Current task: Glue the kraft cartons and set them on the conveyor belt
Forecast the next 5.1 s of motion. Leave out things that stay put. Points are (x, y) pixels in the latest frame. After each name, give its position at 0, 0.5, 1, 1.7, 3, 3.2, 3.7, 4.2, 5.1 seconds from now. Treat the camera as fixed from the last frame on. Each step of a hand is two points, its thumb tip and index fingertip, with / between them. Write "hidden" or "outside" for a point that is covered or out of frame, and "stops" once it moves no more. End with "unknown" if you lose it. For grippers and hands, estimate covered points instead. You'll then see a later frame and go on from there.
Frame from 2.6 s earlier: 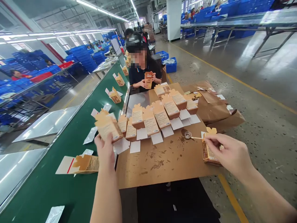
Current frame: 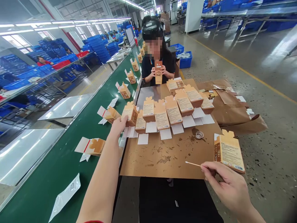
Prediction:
cotton glue swab: (193, 164) (201, 134) (174, 156) (175, 165) (190, 163) (205, 149) (201, 134) (163, 161) (181, 165)
printed kraft carton: (129, 114) (129, 145) (144, 146) (149, 156) (114, 118) stops
printed kraft carton: (159, 72) (159, 72) (159, 72) (159, 72) (137, 111) (136, 112) (143, 150) (143, 147) (122, 157)
left hand: (127, 114)/(126, 117) (128, 150)/(126, 142) (150, 155)/(143, 147) (155, 164)/(143, 154) (137, 112)/(133, 116) (131, 115)/(130, 119) (144, 158)/(139, 148) (149, 155)/(142, 147) (132, 163)/(118, 159)
right hand: (205, 165)/(203, 171) (205, 133)/(204, 139) (183, 154)/(181, 160) (183, 164)/(181, 170) (202, 165)/(198, 170) (216, 151)/(212, 155) (205, 132)/(206, 138) (169, 160)/(166, 166) (189, 165)/(187, 171)

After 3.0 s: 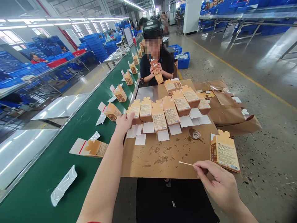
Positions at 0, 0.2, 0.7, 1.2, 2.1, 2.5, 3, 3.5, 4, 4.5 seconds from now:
cotton glue swab: (187, 164) (202, 149) (199, 134) (160, 162) (178, 165) (177, 164) (186, 165) (200, 137) (199, 134) (160, 163)
printed kraft carton: (135, 111) (133, 112) (140, 151) (139, 148) (118, 157) (90, 158) (116, 103) stops
printed kraft carton: (129, 118) (129, 118) (129, 118) (129, 118) (129, 118) (129, 118) (129, 118) (111, 127) (142, 149) (143, 149)
left hand: (134, 111)/(131, 115) (128, 115)/(128, 119) (141, 158)/(136, 149) (146, 155)/(139, 147) (129, 163)/(115, 160) (104, 161)/(87, 163) (122, 121)/(120, 121) (118, 131)/(111, 128) (149, 158)/(142, 145) (151, 157)/(142, 147)
right hand: (199, 165)/(195, 170) (213, 151)/(209, 155) (202, 132)/(203, 138) (166, 161)/(164, 167) (186, 165)/(184, 171) (185, 165)/(184, 170) (196, 166)/(194, 171) (209, 137)/(207, 141) (203, 134)/(203, 138) (162, 162)/(161, 169)

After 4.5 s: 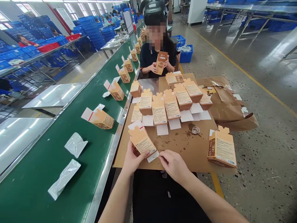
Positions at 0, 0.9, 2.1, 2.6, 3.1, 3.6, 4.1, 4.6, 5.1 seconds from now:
cotton glue swab: (158, 156) (177, 161) (196, 153) (198, 130) (200, 128) (159, 158) (167, 157) (176, 160) (179, 158)
printed kraft carton: (142, 141) hidden (111, 106) stops
printed kraft carton: (161, 63) (161, 63) hidden (122, 155) (121, 165) (138, 143) (145, 151) (99, 154) (91, 151)
right hand: (160, 155)/(158, 161) (185, 160)/(183, 167) (209, 154)/(206, 159) (203, 128)/(201, 134) (205, 128)/(203, 133) (163, 156)/(160, 162) (174, 157)/(171, 163) (184, 160)/(182, 167) (188, 159)/(187, 164)

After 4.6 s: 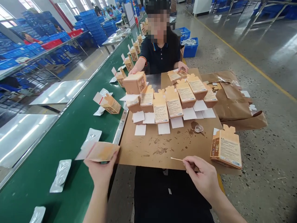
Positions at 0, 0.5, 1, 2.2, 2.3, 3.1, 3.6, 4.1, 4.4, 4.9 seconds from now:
cotton glue swab: (177, 159) (181, 157) (187, 156) (159, 154) (156, 154) (175, 153) (180, 152) (192, 154) (208, 136) (200, 128)
printed kraft carton: (101, 151) (89, 147) (121, 86) stops
printed kraft carton: (135, 83) (135, 83) (135, 83) (138, 141) (139, 141) (114, 145) (91, 144) (91, 133) stops
printed kraft carton: (133, 103) (133, 103) (133, 103) (133, 103) (133, 103) (133, 103) (133, 103) (122, 104) (115, 104) (141, 142)
left hand: (118, 152)/(97, 157) (104, 154)/(75, 158) unknown
right hand: (185, 159)/(183, 166) (190, 159)/(188, 163) (200, 157)/(197, 163) (164, 152)/(161, 159) (160, 153)/(158, 159) (182, 153)/(180, 160) (190, 154)/(188, 159) (204, 156)/(201, 161) (219, 139)/(215, 142) (204, 127)/(204, 132)

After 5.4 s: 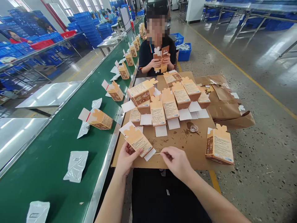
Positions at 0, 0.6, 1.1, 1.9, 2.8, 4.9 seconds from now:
cotton glue swab: (157, 154) (169, 152) (174, 158) (181, 153) (199, 127) (174, 157)
printed kraft carton: (138, 141) (144, 149) (107, 146) (117, 89) stops
printed kraft carton: (142, 93) (142, 93) (142, 93) (142, 93) (110, 100) (89, 157)
left hand: (143, 147)/(137, 140) (150, 156)/(139, 147) (119, 149)/(103, 148) (99, 159)/(72, 166) (112, 108)/(101, 101) (103, 158)/(81, 158)
right hand: (164, 153)/(162, 158) (177, 152)/(174, 158) (182, 157)/(180, 164) (190, 154)/(189, 158) (206, 127)/(203, 133) (181, 155)/(180, 162)

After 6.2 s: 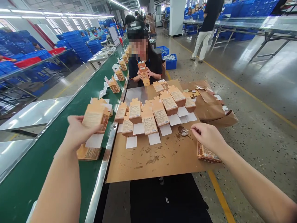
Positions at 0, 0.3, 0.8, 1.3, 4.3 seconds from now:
cotton glue swab: (189, 130) (188, 133) (164, 158) (163, 161) (184, 163)
printed kraft carton: (97, 116) (111, 157) (139, 149) (143, 151) (90, 138)
left hand: (105, 123)/(88, 119) (103, 165)/(112, 148) (144, 154)/(138, 147) (150, 160)/(138, 150) (104, 139)/(70, 138)
right hand: (193, 130)/(192, 134) (190, 130)/(190, 135) (172, 156)/(170, 161) (168, 159)/(167, 165) (191, 163)/(193, 168)

